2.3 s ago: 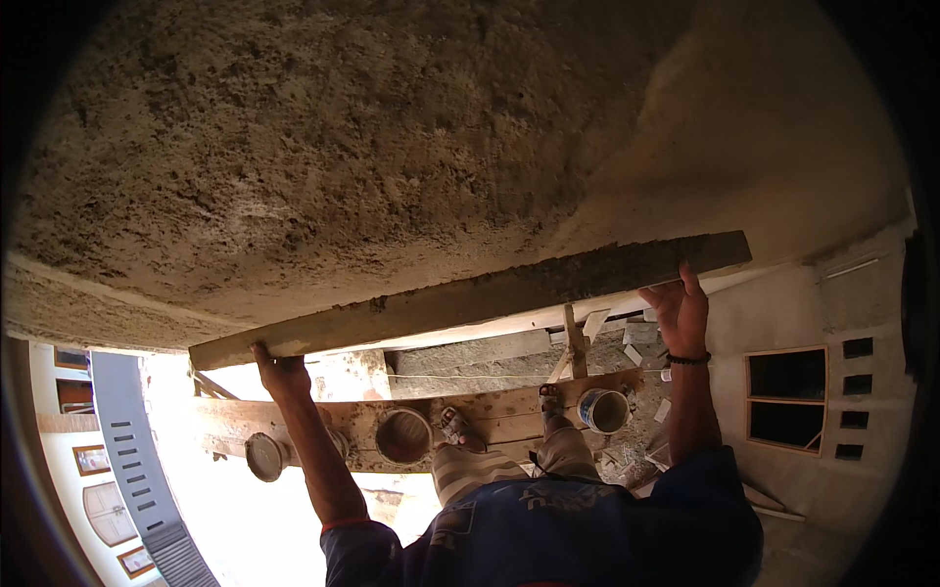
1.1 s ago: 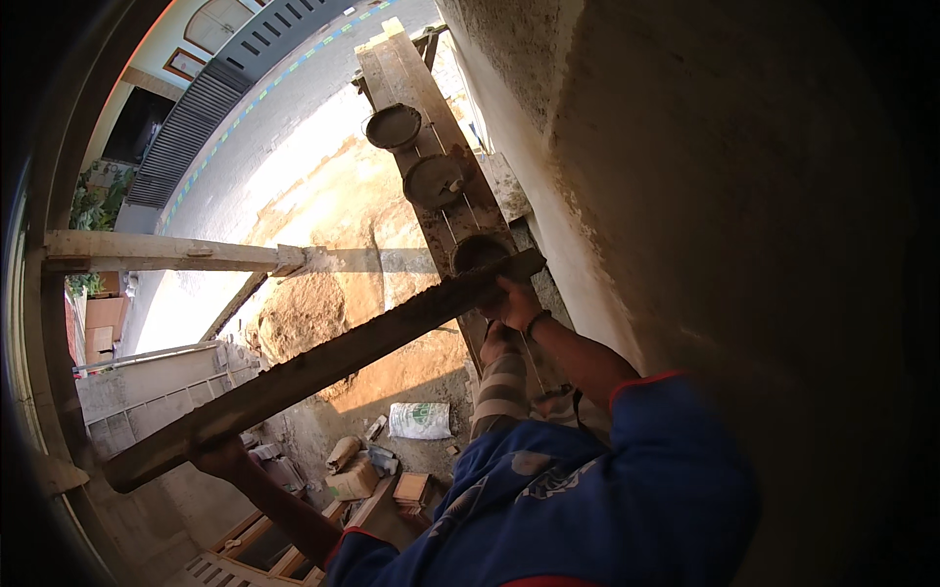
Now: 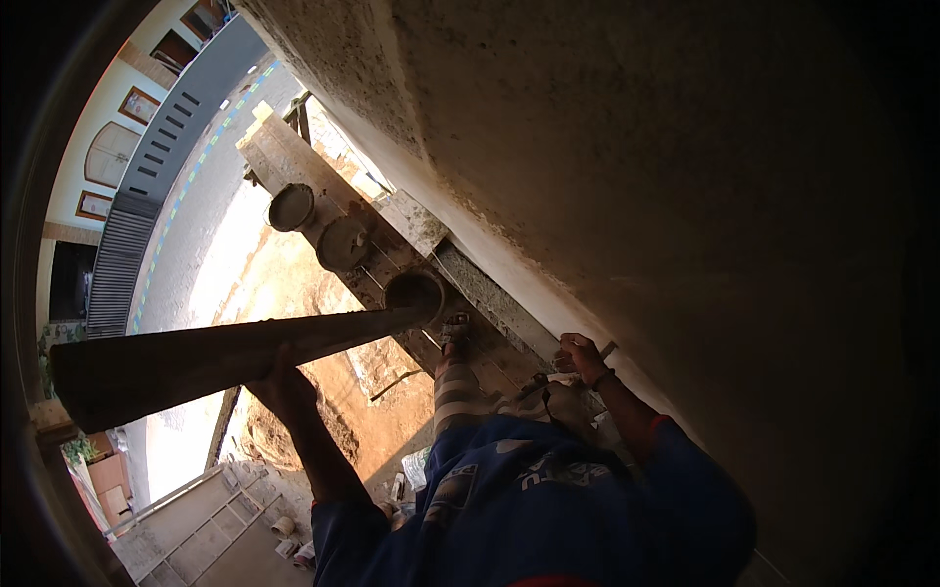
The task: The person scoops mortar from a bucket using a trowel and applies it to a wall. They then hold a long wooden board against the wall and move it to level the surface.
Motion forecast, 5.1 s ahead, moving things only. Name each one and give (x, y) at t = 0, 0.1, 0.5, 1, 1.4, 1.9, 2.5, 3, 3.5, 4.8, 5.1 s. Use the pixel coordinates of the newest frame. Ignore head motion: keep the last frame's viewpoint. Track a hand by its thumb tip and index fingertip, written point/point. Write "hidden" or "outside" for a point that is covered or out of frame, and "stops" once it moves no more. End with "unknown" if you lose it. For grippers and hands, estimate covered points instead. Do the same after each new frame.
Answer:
long wooden screed board: (257, 352) (272, 363) (410, 350) (466, 243) (497, 179) (615, 180) (585, 157) (625, 140) (652, 141) (714, 135) (719, 121)
left hand: (282, 346)/(253, 331) (253, 369)/(227, 339) (275, 354)/(278, 310) (330, 178)/(335, 167) (387, 106)/(390, 101) (422, 56)/(434, 60) (381, 33)/(390, 33) (396, 14)/(407, 14) outside outside outside
right hand: (562, 340)/(559, 340) (555, 342)/(551, 343) (597, 348)/(560, 352) (597, 324)/(590, 314) (590, 258)/(585, 258) (727, 294)/(727, 291) (684, 236)/(691, 253) (757, 267)/(743, 276) (779, 271)/(767, 258) (837, 337)/(836, 315) (857, 356)/(854, 337)

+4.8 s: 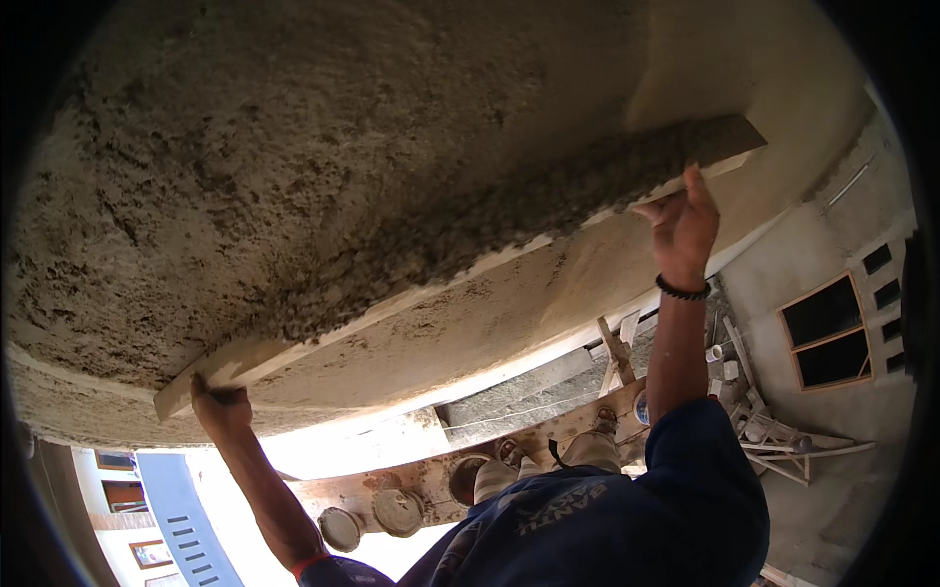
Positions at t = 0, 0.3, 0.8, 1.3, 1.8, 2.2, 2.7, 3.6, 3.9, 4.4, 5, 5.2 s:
long wooden screed board: (448, 252) (435, 252) (474, 350) (490, 468) (514, 571) outside outside outside (518, 584) (447, 424) (408, 314) (432, 268)
left hand: (191, 373)/(201, 359) (201, 363)/(213, 341) (264, 436)/(271, 415) outside/(353, 575) outside outside outside outside outside (294, 501)/(289, 488) (220, 403)/(226, 386) (210, 395)/(215, 378)
right hand: (694, 170)/(672, 155) (719, 141)/(698, 131) (688, 260)/(673, 253) (586, 372)/(578, 372) (519, 453)/(513, 464) (491, 507)/(490, 517) (503, 434)/(506, 426) (553, 426)/(552, 425) (581, 378)/(572, 407) (600, 332)/(589, 325) (513, 291)/(525, 269) (557, 225)/(577, 197)

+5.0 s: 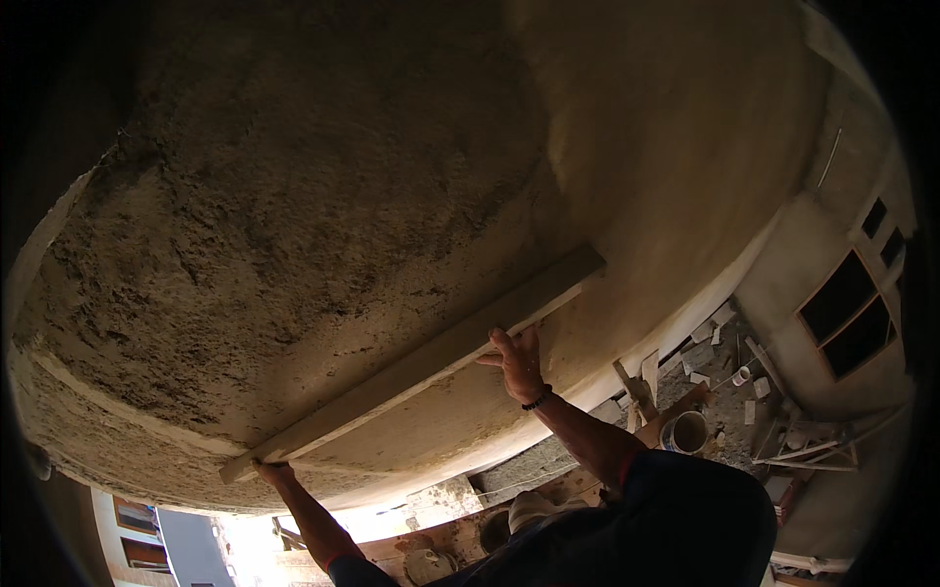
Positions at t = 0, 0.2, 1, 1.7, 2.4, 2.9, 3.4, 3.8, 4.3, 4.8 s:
long wooden screed board: (419, 368) (432, 323) (400, 329) (395, 241) (410, 281) (374, 143) (398, 340) (422, 244) (399, 298) (373, 229)
left hand: (251, 456)/(257, 443) (241, 445)/(247, 432) (195, 439)/(202, 427) (191, 413)/(201, 399) (195, 429)/(204, 417) (158, 385)/(169, 370) (213, 441)/(220, 429) (206, 416)/(216, 405) (198, 428)/(207, 421) (169, 405)/(179, 395)
right hand: (500, 333)/(511, 315) (519, 267)/(541, 243) (488, 277)/(519, 258) (575, 110)/(556, 126) (546, 190)/(538, 194) (613, 8)/(591, 15) (492, 285)/(501, 273) (565, 132)/(548, 147) (496, 221)/(507, 219) (575, 97)/(548, 103)

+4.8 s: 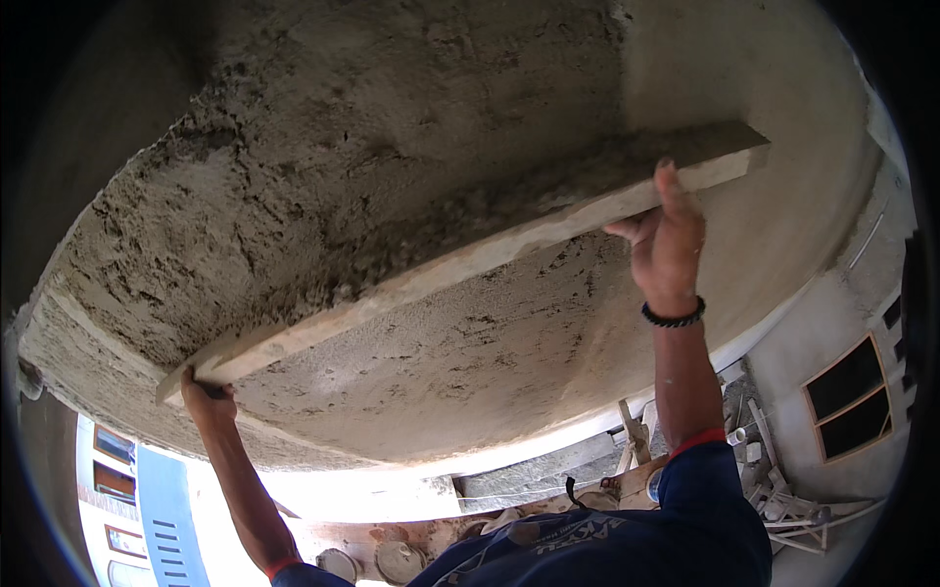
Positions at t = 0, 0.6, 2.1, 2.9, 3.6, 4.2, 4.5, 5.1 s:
long wooden screed board: (448, 247) (410, 220) outside outside outside outside outside (517, 557)
left hand: (190, 364)/(201, 354) (193, 330)/(210, 314) outside outside outside outside outside outside
right hand: (670, 171)/(641, 165) (753, 109)/(738, 105) (519, 516)/(513, 527) (547, 495)/(549, 492) (569, 490)/(561, 482) (509, 563)/(487, 555) (566, 505)/(570, 497) (644, 411)/(628, 417)

